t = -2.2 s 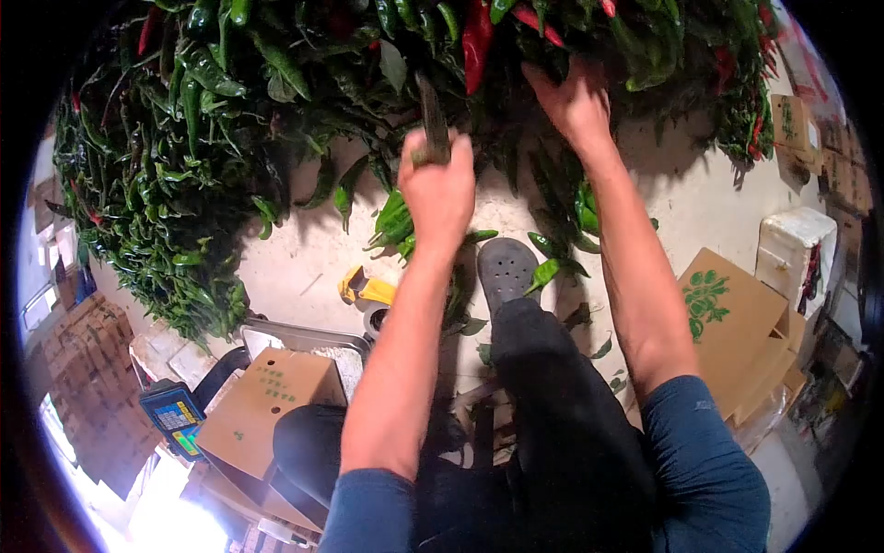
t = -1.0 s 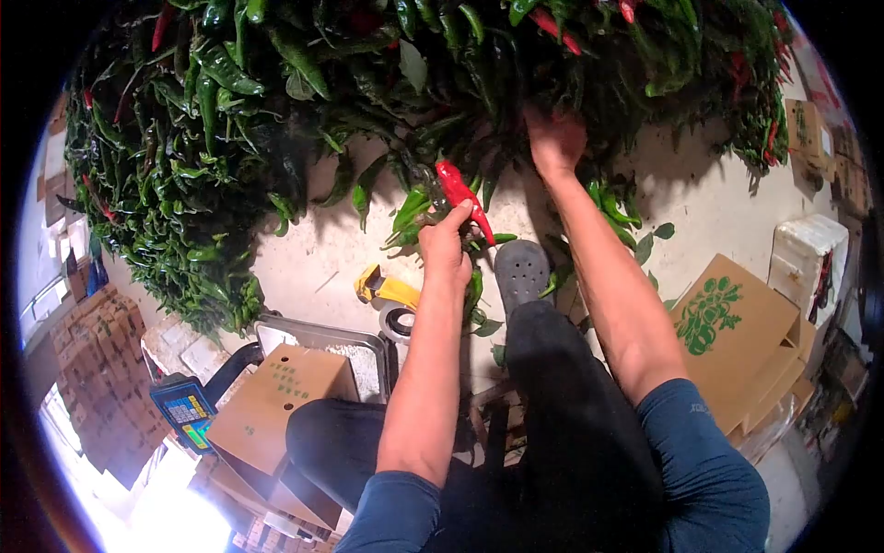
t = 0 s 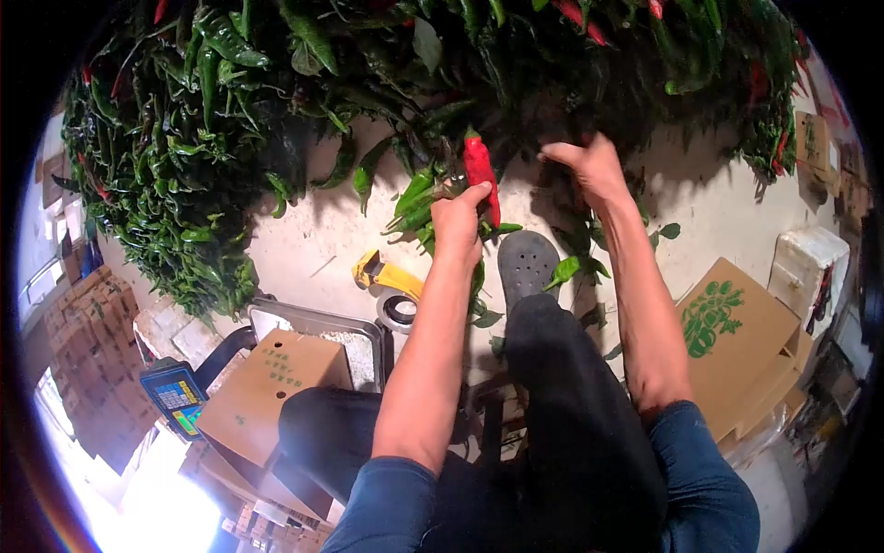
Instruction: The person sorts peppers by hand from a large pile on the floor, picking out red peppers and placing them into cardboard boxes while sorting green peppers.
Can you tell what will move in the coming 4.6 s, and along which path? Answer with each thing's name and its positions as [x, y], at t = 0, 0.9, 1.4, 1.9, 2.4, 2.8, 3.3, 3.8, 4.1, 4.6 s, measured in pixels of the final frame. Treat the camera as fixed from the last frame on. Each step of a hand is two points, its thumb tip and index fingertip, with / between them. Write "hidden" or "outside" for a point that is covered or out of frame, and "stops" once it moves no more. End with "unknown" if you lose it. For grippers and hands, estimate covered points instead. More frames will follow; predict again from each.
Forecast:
large glossy red pepper: [481, 173] [446, 194] [503, 200] [505, 201] [452, 283] [501, 224] [518, 194] [470, 205] [710, 226] [770, 381]
bunch of dark green peppers: [450, 173] [425, 174] [474, 177] [469, 171] [373, 160] [206, 296] [325, 228] [323, 232] [352, 207] [712, 184]
handful of dark green and reddish peppers: hidden [565, 183] [572, 201] [578, 204] hidden hidden hidden hidden hidden hidden
left hand: [483, 182]/[481, 180] [438, 201]/[444, 203] [508, 209]/[506, 190] [508, 196]/[503, 195] [471, 210]/[452, 176] [248, 381]/[194, 306] [394, 299]/[349, 236] [441, 284]/[422, 253] [495, 277]/[466, 234] [817, 431]/[812, 426]
right hand: [550, 146]/[549, 131] [558, 214]/[552, 197] [562, 208]/[550, 189] [567, 216]/[562, 206] [476, 243]/[455, 171] [509, 211]/[492, 196] [545, 218]/[543, 207] [528, 227]/[529, 219] [742, 276]/[738, 270] [809, 452]/[824, 407]

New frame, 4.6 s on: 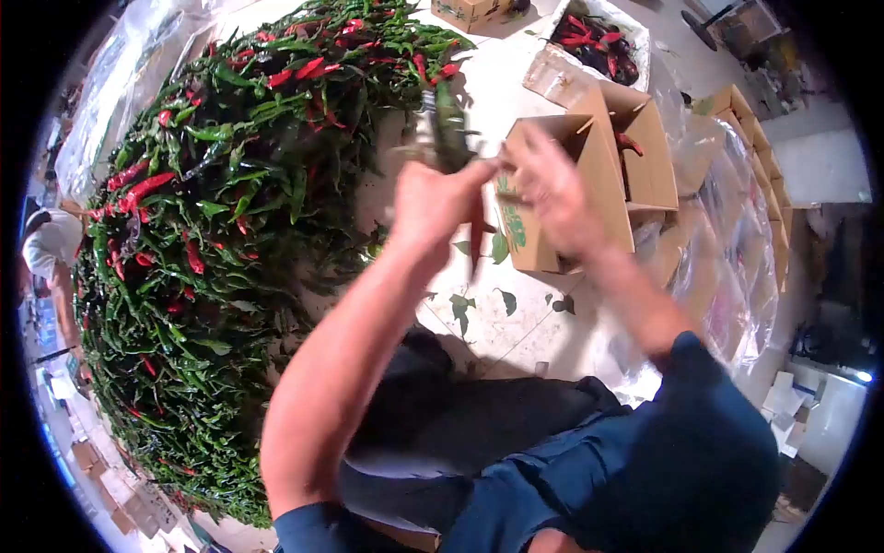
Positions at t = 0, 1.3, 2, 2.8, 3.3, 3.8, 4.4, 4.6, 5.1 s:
bunch of dark green peppers: [447, 141] [553, 167] [553, 167] hidden hidden hidden hidden hidden hidden
open cardboard box with green print: [566, 187] [556, 191] [486, 188] stops
left hand: [490, 167]/[480, 180] [259, 480]/[257, 464] [292, 417]/[289, 401] [365, 362]/[346, 346] [278, 374]/[265, 365] [308, 382]/[291, 383] [294, 362]/[284, 364] [309, 375]/[299, 371] [289, 357]/[288, 351]
right hand: [516, 179]/[518, 132] [506, 197]/[510, 194] [413, 263]/[400, 237] [406, 307]/[386, 298] [355, 298]/[340, 293] [352, 358]/[347, 357] [284, 334]/[264, 313] [322, 335]/[305, 325] [300, 321]/[287, 320]

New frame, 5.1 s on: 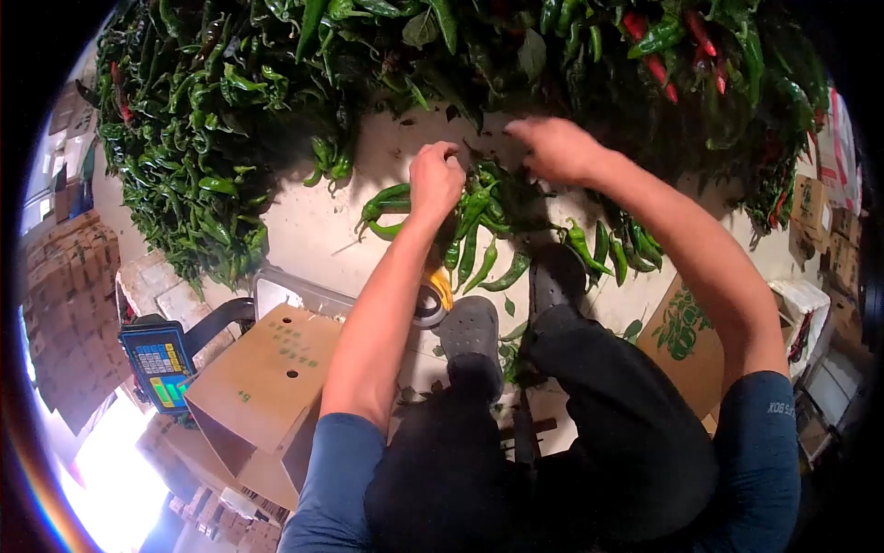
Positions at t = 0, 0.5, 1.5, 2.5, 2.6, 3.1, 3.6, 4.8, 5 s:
left hand: [453, 156]/[454, 147] [439, 187]/[436, 173] [515, 148]/[520, 146] [527, 121]/[531, 117] [528, 123]/[531, 118] [547, 129]/[550, 128] [520, 108]/[531, 106] [522, 138]/[513, 122] [545, 57]/[506, 47]
right hand: [534, 159]/[514, 131] [519, 147]/[527, 134] [545, 166]/[539, 173] [527, 112]/[530, 115] [530, 97]/[536, 101] [549, 95]/[542, 98] [561, 112]/[558, 114] [612, 399]/[615, 398] [599, 382]/[602, 379]

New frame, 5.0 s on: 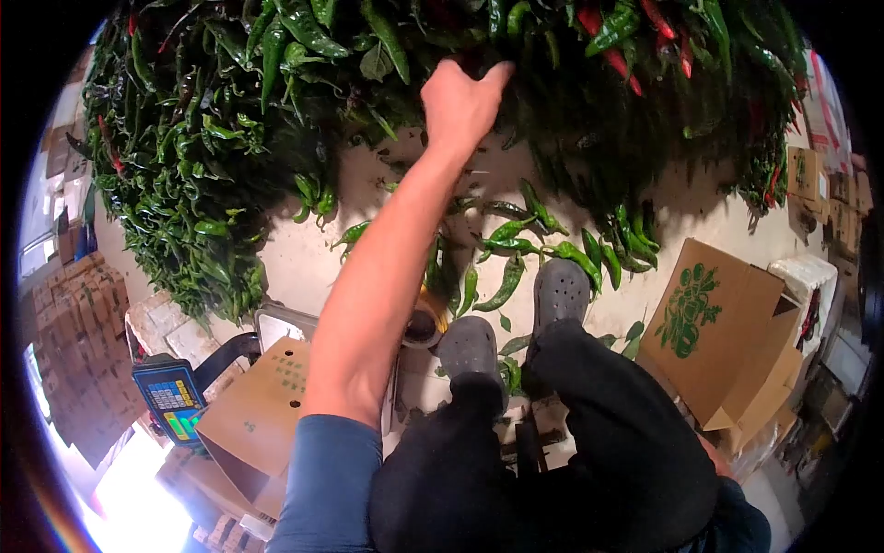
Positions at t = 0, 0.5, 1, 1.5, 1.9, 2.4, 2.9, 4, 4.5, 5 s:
tapered red pepper: hidden hidden hidden hidden hidden hidden [524, 87] [616, 215] [670, 216] [577, 276]
curved red pepper: hidden hidden hidden hidden hidden hidden [465, 126] [537, 248] stops
handful of green peppers: hidden hidden hidden hidden hidden hidden [406, 150] [528, 194] stops
left hand: [500, 71]/[462, 66] [473, 79]/[471, 84] [505, 344]/[496, 339] [404, 79]/[379, 67] [409, 31]/[412, 37] [429, 24]/[448, 28] [461, 153]/[467, 129] [491, 188]/[496, 186] [535, 215]/[536, 212] [577, 294]/[565, 258]
right hand: [602, 389]/[605, 385] [556, 271]/[555, 262] [556, 149]/[556, 132] [455, 18]/[458, 2] [445, 35]/[458, 21] [451, 36]/[456, 25] [515, 102]/[506, 95] [605, 210]/[605, 206] [657, 206]/[649, 194] [561, 300]/[569, 271]

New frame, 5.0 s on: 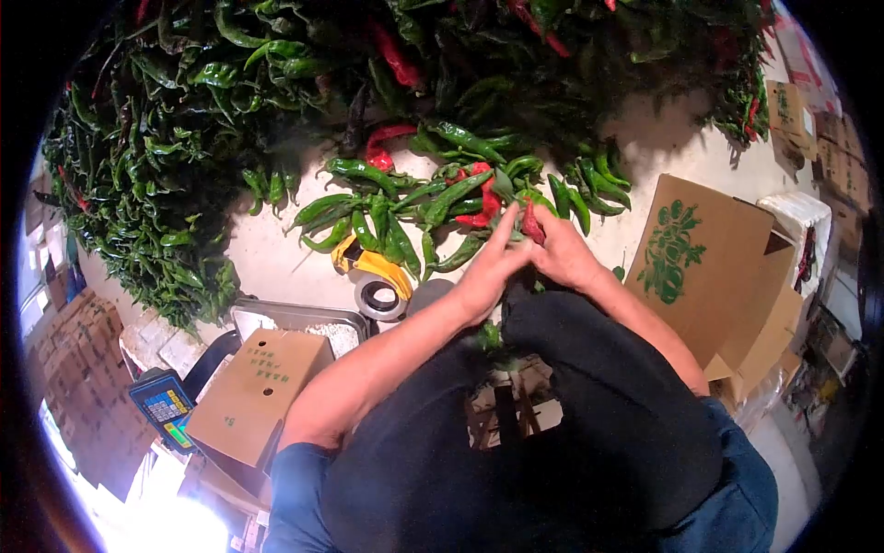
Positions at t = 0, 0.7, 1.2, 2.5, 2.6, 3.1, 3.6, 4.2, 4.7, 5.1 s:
tapered red pepper: [532, 224] [675, 266] [722, 354] hidden hidden hidden hidden hidden hidden hidden
left hand: [528, 244]/[515, 207] [690, 305]/[668, 238] [722, 409]/[733, 362] unknown
right hand: [516, 252]/[523, 220] [654, 290]/[663, 268] [711, 368]/[703, 354] [702, 337]/[712, 320] [698, 329]/[706, 321] stops

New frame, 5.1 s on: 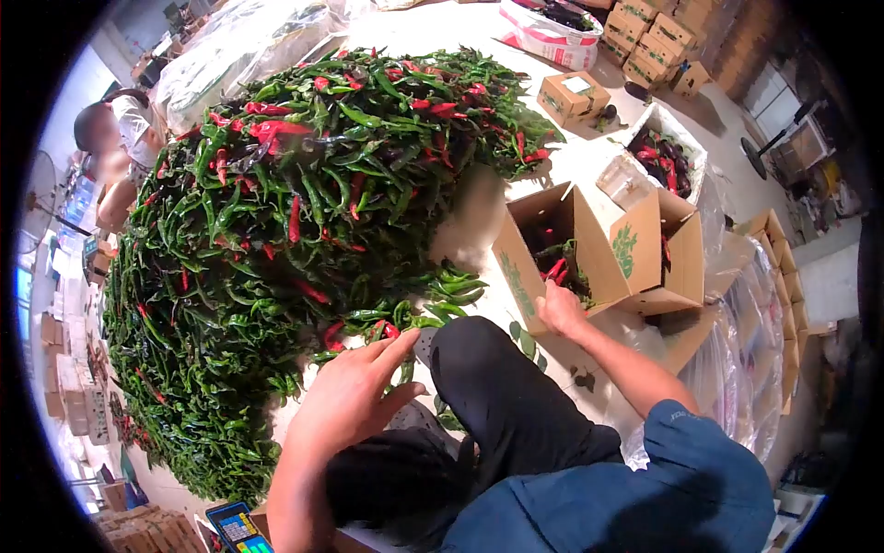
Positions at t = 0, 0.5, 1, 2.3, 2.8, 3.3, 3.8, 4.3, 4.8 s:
left hand: [412, 393]/[414, 331] [410, 388]/[403, 335] [394, 382]/[381, 340] [391, 343]/[378, 306] [416, 328]/[402, 297] [432, 297]/[419, 268] [485, 306]/[471, 266] [456, 314]/[449, 275] [454, 316]/[450, 273]

